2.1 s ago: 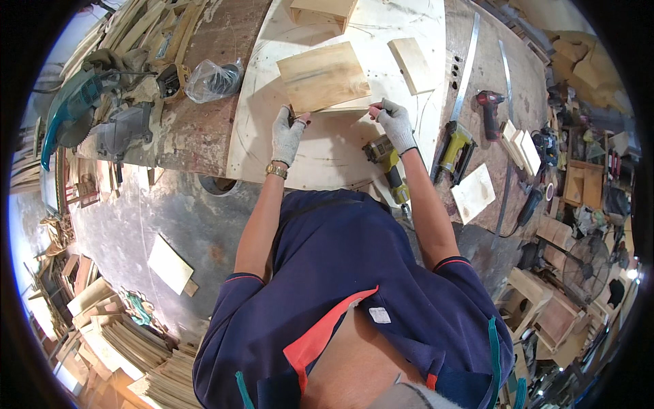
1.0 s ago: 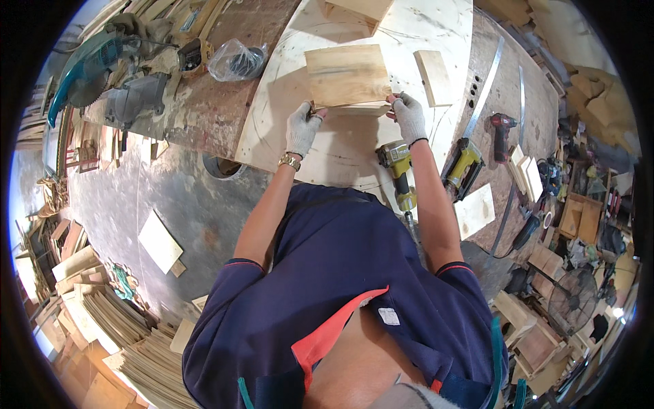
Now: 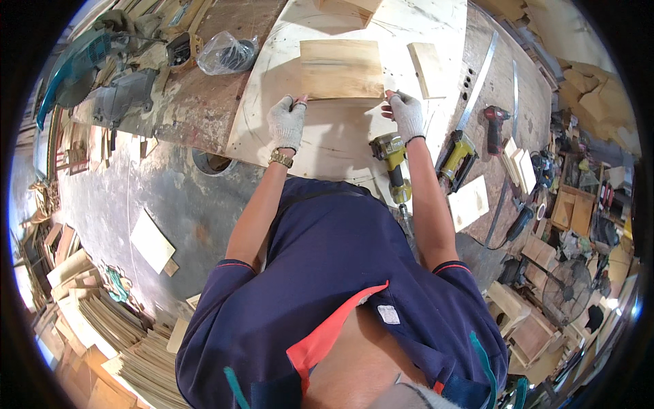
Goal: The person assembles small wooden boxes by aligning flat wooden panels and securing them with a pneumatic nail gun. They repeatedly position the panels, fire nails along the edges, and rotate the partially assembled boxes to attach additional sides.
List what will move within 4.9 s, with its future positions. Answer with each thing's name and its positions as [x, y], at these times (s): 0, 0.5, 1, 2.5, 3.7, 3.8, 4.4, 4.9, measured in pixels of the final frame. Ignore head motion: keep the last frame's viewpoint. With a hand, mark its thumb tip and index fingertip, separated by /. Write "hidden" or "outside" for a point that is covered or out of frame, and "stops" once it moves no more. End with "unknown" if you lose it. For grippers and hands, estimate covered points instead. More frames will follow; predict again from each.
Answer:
yellow pneumatic nail gun: [393, 161] [393, 161] [393, 161] [393, 161] [424, 115] [424, 115] [422, 115] [434, 137]
left hand: [304, 99]/[297, 110] [302, 96]/[298, 108] [301, 100]/[297, 108] [340, 103]/[337, 96] [361, 96]/[355, 81] [360, 94]/[355, 80] [359, 98]/[355, 81] [316, 111]/[314, 102]
right hand: [387, 92]/[385, 94] [383, 93]/[380, 95] [381, 94]/[380, 97] [385, 110]/[389, 104] [414, 116]/[415, 104] [414, 116]/[415, 103] [411, 118]/[417, 106] [423, 139]/[430, 125]

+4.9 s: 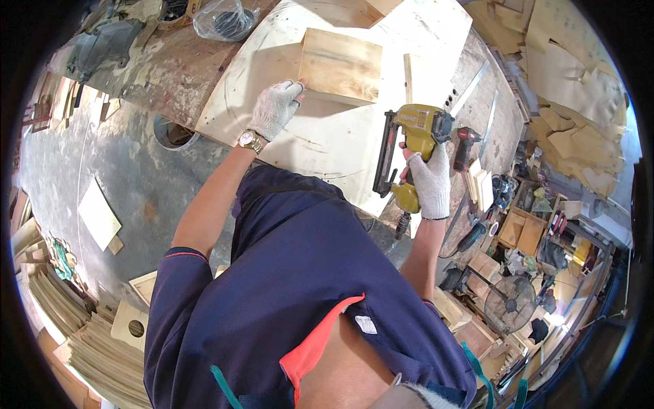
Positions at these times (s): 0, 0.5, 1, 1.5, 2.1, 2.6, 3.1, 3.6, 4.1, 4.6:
tan wooden panel with dark streak: [341, 64] [344, 69] [342, 67] [338, 65] [337, 62] [338, 67] [345, 69] outside outside outside
narrow wooden side board: [337, 99] [338, 103] [335, 103] hidden hidden [317, 104] [339, 105] outside outside outside
yellow pneumatic nail gun: [412, 146] [394, 122] [391, 115] [375, 114] [355, 118] [368, 127] [374, 155] [383, 158] [408, 176] [409, 176]
left hand: [301, 99]/[301, 89] [310, 104]/[306, 106] [309, 107]/[307, 106] [308, 109]/[308, 106] [297, 105]/[295, 100] [273, 97]/[269, 97] [305, 80]/[306, 81] outside [314, 85]/[315, 62] [309, 99]/[312, 77]
right hand: [407, 148]/[415, 136] [392, 125]/[396, 114] [386, 120]/[392, 109] [367, 120]/[374, 108] [351, 123]/[359, 110] [365, 136]/[376, 120] [350, 172]/[381, 146] [341, 168]/[373, 150] [350, 163]/[376, 154] [407, 215]/[413, 235]

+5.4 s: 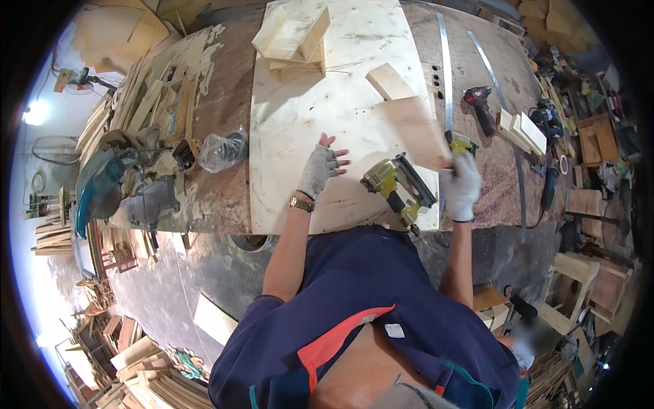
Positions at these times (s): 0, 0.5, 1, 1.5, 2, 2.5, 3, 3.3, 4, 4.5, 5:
pale square plywood panel: [414, 131] [337, 178] [341, 152] [343, 147] [335, 143] [334, 139] [336, 140] [329, 142] [338, 143] [361, 150] [352, 147]
left hand: [320, 137]/[337, 144] [297, 184]/[314, 181] [317, 182]/[325, 176] [326, 184]/[321, 170] [323, 178]/[314, 162] [320, 174]/[317, 163] [318, 174]/[321, 171] [321, 177]/[318, 171] [317, 176]/[326, 180] [329, 181]/[343, 194] [326, 182]/[338, 198]
right hand: [443, 164]/[448, 164] [379, 164]/[376, 164] [363, 171]/[360, 180] [374, 162]/[376, 181] [365, 156]/[373, 182] [355, 169]/[360, 186] [348, 171]/[358, 188] [346, 172]/[354, 186] [380, 152]/[374, 172] [358, 165]/[358, 173] [352, 163]/[353, 165]

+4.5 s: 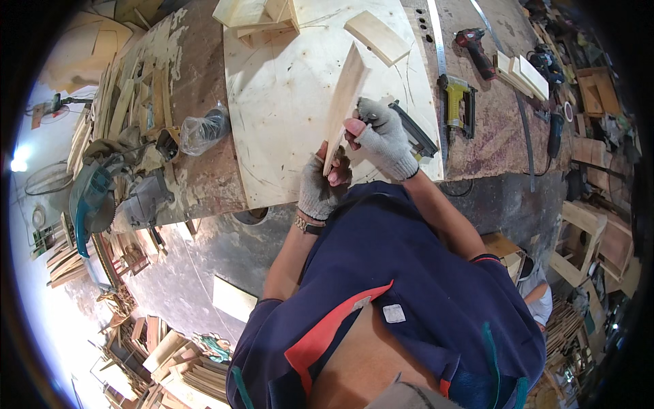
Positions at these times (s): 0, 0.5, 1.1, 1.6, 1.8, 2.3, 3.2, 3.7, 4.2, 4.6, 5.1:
pale square plywood panel: [346, 102] [336, 100] [322, 95] [305, 82] [318, 81] [297, 85] [293, 91] [301, 90] [303, 89] [328, 90] [328, 90]
left hand: [319, 140]/[335, 152] [316, 142]/[331, 157] [305, 140]/[324, 141] [296, 135]/[321, 128] [301, 133]/[327, 131] [292, 136]/[309, 129] [292, 139]/[298, 129] [294, 139]/[305, 132] [296, 144]/[313, 139] [302, 142]/[322, 138] [307, 140]/[332, 152]
right hand: [346, 119]/[348, 128] [339, 118]/[341, 119] [350, 105]/[349, 106] [353, 99]/[346, 107] [347, 102]/[340, 102] [343, 107]/[342, 123] [337, 120]/[335, 127] [344, 113]/[342, 115] [361, 100]/[360, 109] [365, 103]/[360, 102] [361, 104]/[353, 103]

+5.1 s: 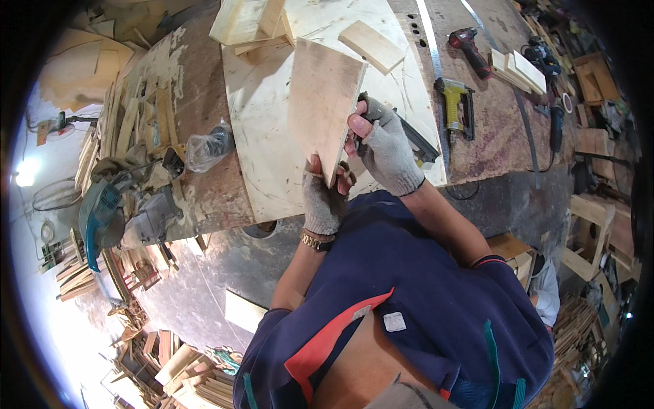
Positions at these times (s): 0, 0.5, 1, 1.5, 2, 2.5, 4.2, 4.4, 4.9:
pale square plywood panel: [323, 104] [281, 118] [299, 155] [263, 123] [287, 113] [290, 112] [299, 107] stops
narrow pale wooden board: [372, 46] [372, 46] [371, 40] [338, 94] [333, 117] [319, 130] stops
left hand: [307, 154]/[332, 165] [289, 170]/[297, 165] [292, 178]/[294, 177] [274, 168]/[275, 166] [284, 147]/[285, 149] [273, 146]/[279, 151] [278, 146]/[287, 152] stops
right hand: [354, 116]/[347, 115] [331, 124]/[338, 136] [376, 64]/[391, 44] [350, 97]/[348, 89] [345, 121]/[337, 114] [339, 117]/[340, 109] [338, 104]/[340, 97] [337, 100]/[336, 97] [337, 100]/[335, 100]

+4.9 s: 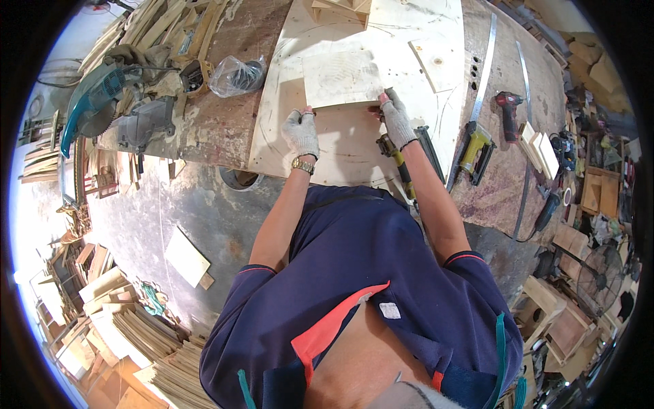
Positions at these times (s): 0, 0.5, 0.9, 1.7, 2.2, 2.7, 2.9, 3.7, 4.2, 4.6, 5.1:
yellow pneumatic nail gun: [398, 161] [398, 161] [398, 161] [398, 161] [403, 150] [378, 109] [373, 107] [377, 107] [384, 118] [380, 119] [369, 111]
pale square plywood panel: [342, 79] [341, 80] [344, 79] [341, 79] [345, 79] [346, 79] [348, 76] [346, 82] [347, 96] stops
narrow pale wooden board: [346, 108] [346, 109] [353, 106] [351, 107] [357, 109] [361, 109] [362, 108] [365, 111] [363, 123] stops
left hand: [307, 107]/[310, 117] [306, 94]/[304, 105] [323, 89]/[310, 94] [324, 90]/[312, 93] [330, 90]/[318, 98] [332, 89]/[319, 99] [333, 89]/[319, 98] [334, 96]/[324, 104] [330, 128]/[323, 132] stops
right hand: [381, 93]/[376, 92] [379, 93]/[375, 93] [389, 94]/[384, 88] [385, 102]/[384, 92] [399, 170]/[412, 150] [416, 110]/[420, 96] [413, 106]/[417, 90] [413, 110]/[418, 96] [419, 122]/[428, 107] [414, 122]/[426, 110] [410, 112]/[416, 95]

